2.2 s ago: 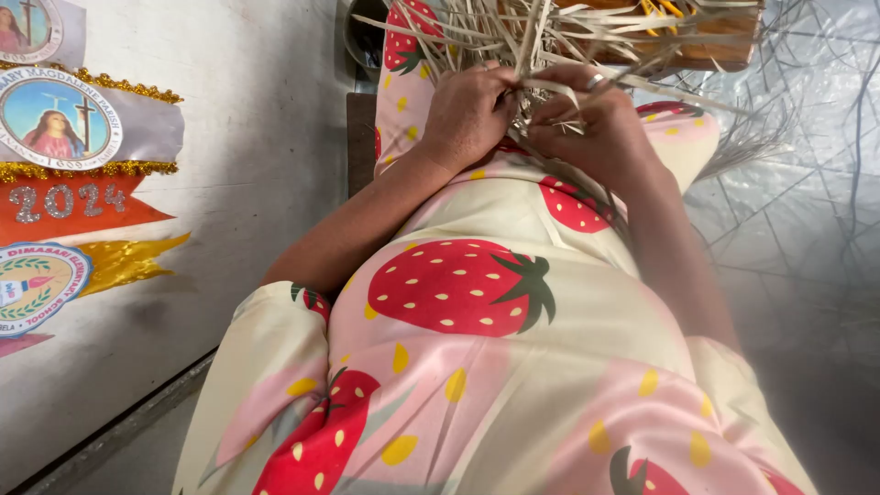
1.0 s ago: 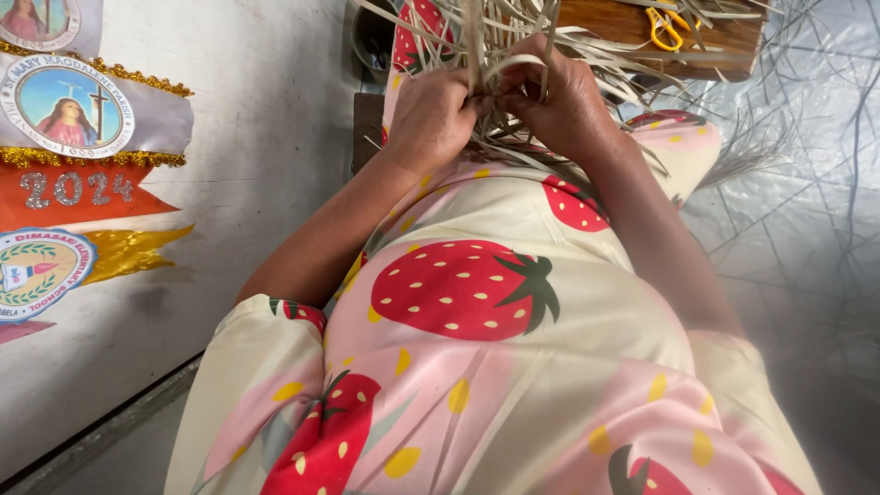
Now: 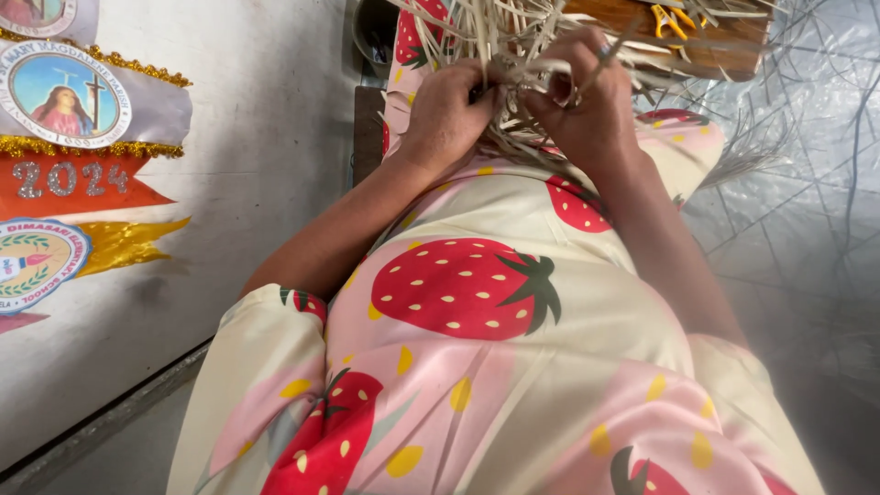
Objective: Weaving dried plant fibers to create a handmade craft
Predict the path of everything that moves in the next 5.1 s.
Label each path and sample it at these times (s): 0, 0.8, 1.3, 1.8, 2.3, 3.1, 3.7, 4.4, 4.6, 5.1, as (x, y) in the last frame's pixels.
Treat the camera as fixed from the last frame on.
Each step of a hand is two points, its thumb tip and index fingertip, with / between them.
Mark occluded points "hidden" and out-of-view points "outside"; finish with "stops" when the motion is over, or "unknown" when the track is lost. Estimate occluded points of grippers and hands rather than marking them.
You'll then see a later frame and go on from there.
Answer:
left hand: (505, 85)/(508, 86) (507, 87)/(504, 103) (509, 89)/(508, 91) (496, 97)/(487, 94) (507, 94)/(507, 83) (506, 90)/(503, 93) (514, 101)/(520, 94) (519, 105)/(522, 94) (518, 110)/(518, 103) (511, 119)/(523, 96)
right hand: (531, 87)/(542, 63) (553, 100)/(521, 82) (517, 90)/(528, 72) (520, 100)/(515, 78) (515, 113)/(522, 96) (544, 120)/(524, 88) (551, 93)/(545, 96) (531, 104)/(542, 104) (535, 90)/(547, 86) (535, 83)/(547, 89)

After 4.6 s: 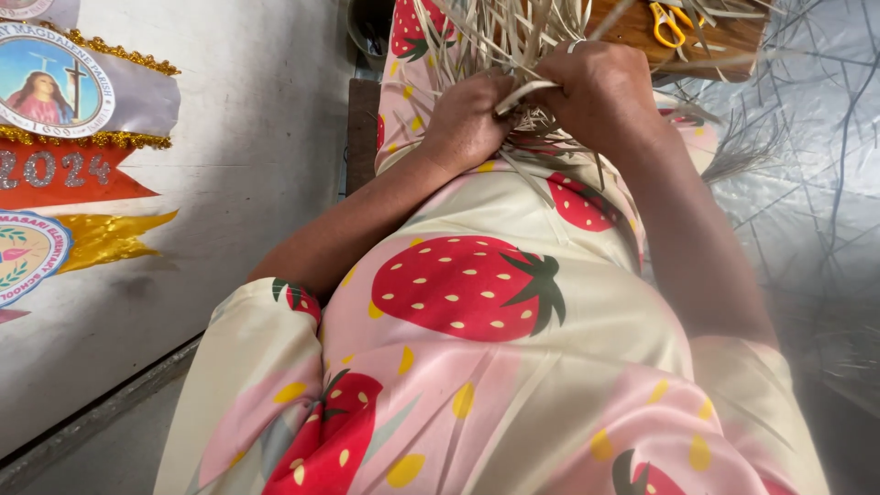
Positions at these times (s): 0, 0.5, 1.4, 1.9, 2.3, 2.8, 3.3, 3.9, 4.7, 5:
partly woven dried palm leaf craft: (523, 60) (517, 62) (528, 64) (532, 63) (536, 70) (536, 69) (539, 71) (535, 64) (547, 58) (545, 57)
left hand: (518, 107)/(518, 99) (511, 115)/(524, 93) (525, 103)/(523, 92) (525, 110)/(516, 107) (513, 129)/(516, 108) (507, 125)/(510, 112) (520, 107)/(514, 108) (528, 110)/(517, 127) (539, 130)/(517, 151) (522, 116)/(529, 94)
right hand: (536, 86)/(548, 82) (536, 79)/(549, 85) (536, 128)/(540, 111) (556, 137)/(538, 113) (547, 119)/(537, 107) (554, 145)/(533, 126) (532, 146)/(528, 141) (537, 144)/(538, 138) (547, 145)/(557, 152) (568, 138)/(542, 128)

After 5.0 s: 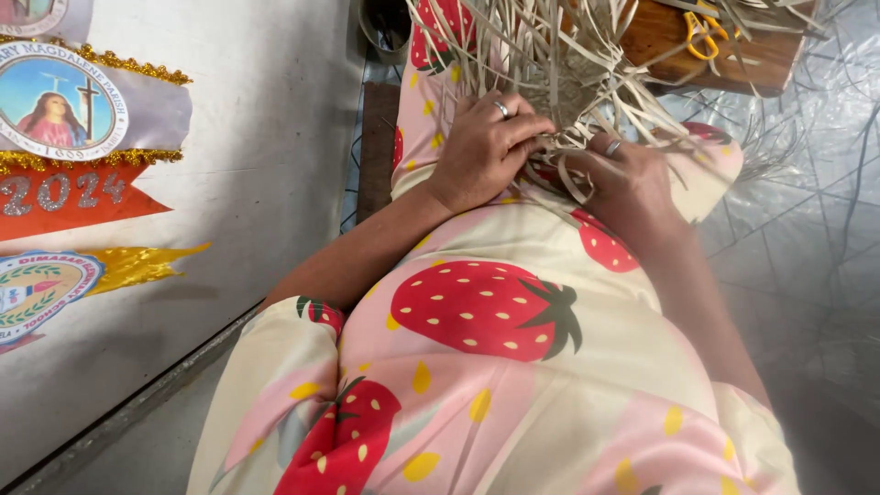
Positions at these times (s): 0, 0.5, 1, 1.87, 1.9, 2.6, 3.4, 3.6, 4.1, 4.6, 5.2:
partly woven dried palm leaf craft: (569, 85) (555, 79) (543, 88) (554, 76) (554, 77) (547, 56) (547, 72) (548, 74) (553, 77) (549, 87) (542, 86)
left hand: (542, 143)/(551, 123) (540, 113)/(544, 106) (531, 94)/(523, 108) (533, 89)/(520, 92) (534, 90)/(520, 93) (510, 71)/(506, 65) (532, 109)/(519, 100) (535, 111)/(520, 102) (530, 112)/(515, 114) (525, 115)/(513, 128) (540, 124)/(545, 108)
right hand: (588, 167)/(562, 158) (584, 99)/(579, 84) (600, 66)/(579, 76) (539, 148)/(534, 137) (537, 149)/(535, 139) (540, 104)/(525, 91) (555, 122)/(561, 138) (534, 144)/(541, 139) (519, 166)/(556, 147) (666, 195)/(668, 140) (543, 64)/(539, 79)

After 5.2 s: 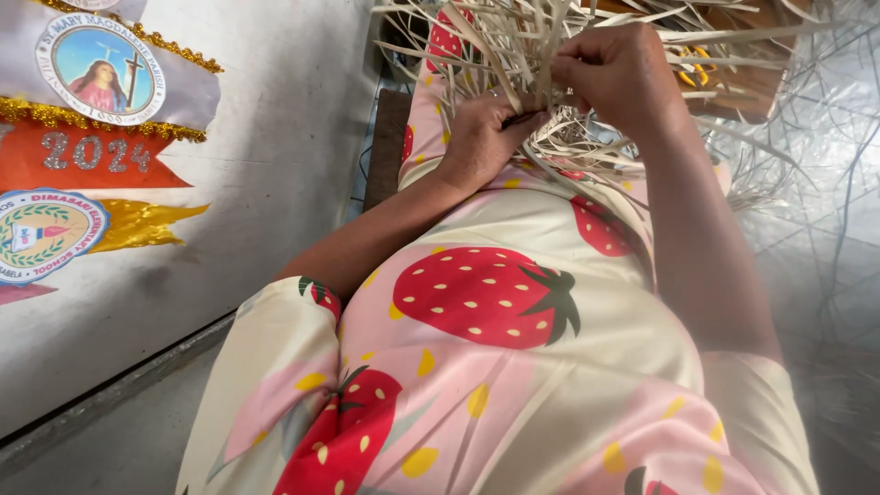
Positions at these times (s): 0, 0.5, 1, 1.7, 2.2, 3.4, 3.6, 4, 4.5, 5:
partly woven dried palm leaf craft: (550, 83) (554, 57) (574, 84) (548, 80) (538, 75) (565, 71) (567, 65) (534, 67) (541, 57) (542, 59)
left hand: (546, 118)/(552, 104) (518, 107)/(505, 121) (554, 113)/(547, 105) (531, 103)/(535, 99) (530, 98)/(530, 99) (561, 108)/(548, 112) (531, 106)/(558, 98) (506, 110)/(519, 61) (531, 119)/(505, 99) (545, 98)/(544, 87)
right hand: (552, 61)/(548, 75) (502, 116)/(499, 111) (436, 222)/(402, 229) (570, 63)/(564, 78) (567, 82)/(556, 93) (586, 97)/(581, 84) (571, 100)/(580, 88) (552, 109)/(552, 90) (555, 113)/(559, 90) (554, 94)/(566, 76)

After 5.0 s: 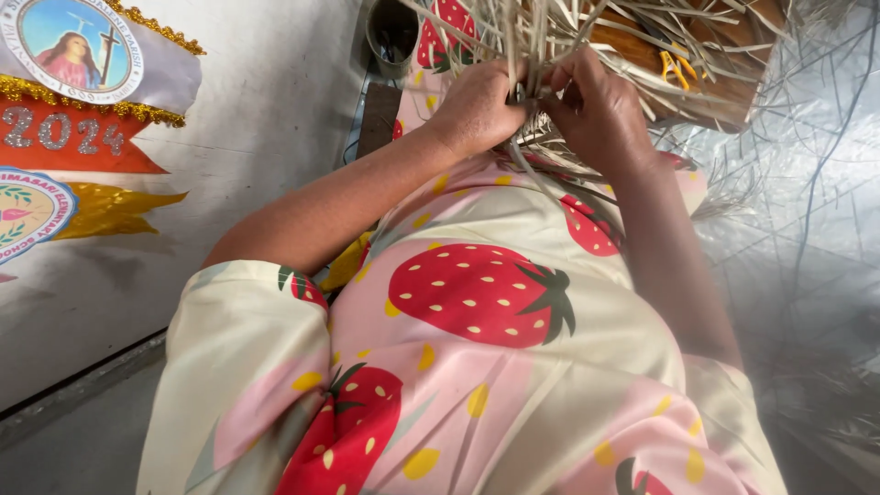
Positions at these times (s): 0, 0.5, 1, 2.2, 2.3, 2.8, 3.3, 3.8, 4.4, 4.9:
partly woven dried palm leaf craft: (539, 66) (551, 71) (541, 64) (548, 58) (548, 63) (556, 66) (556, 66) (549, 65) (550, 60) (557, 68)
left hand: (540, 104)/(540, 94) (535, 97)/(507, 87) (532, 106)/(529, 103) (526, 111)/(532, 114) (527, 107)/(534, 123) (527, 103)/(531, 107) (520, 112)/(519, 119) (529, 129)/(530, 128) (528, 116)/(525, 109) (530, 92)/(528, 102)
right hand: (549, 101)/(562, 85) (569, 108)/(564, 116) (543, 106)/(555, 63) (526, 94)/(533, 83) (541, 116)/(543, 108) (552, 135)/(538, 116) (530, 144)/(532, 140) (549, 108)/(553, 115) (536, 102)/(536, 86) (586, 124)/(605, 117)

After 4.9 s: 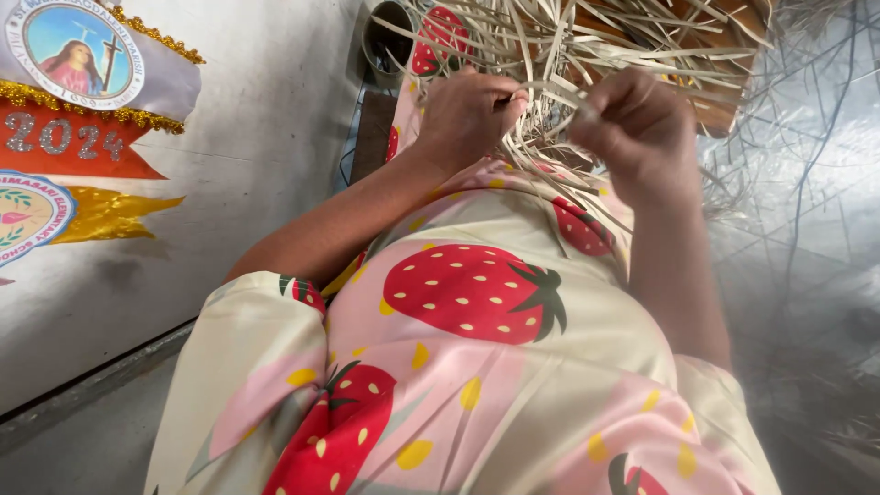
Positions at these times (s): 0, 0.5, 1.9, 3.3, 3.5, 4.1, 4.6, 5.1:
left hand: (522, 98)/(520, 108) (519, 106)/(522, 114) (527, 119)/(529, 117) (505, 116)/(502, 125) (519, 111)/(514, 117) (483, 109)/(491, 113) (516, 109)/(504, 117) (520, 115)/(521, 113)
right hand: (575, 126)/(593, 120) (527, 147)/(524, 155) (547, 99)/(536, 88) (532, 145)/(531, 133) (541, 143)/(544, 136) (567, 120)/(535, 108) (533, 129)/(548, 133) (527, 130)/(541, 134)

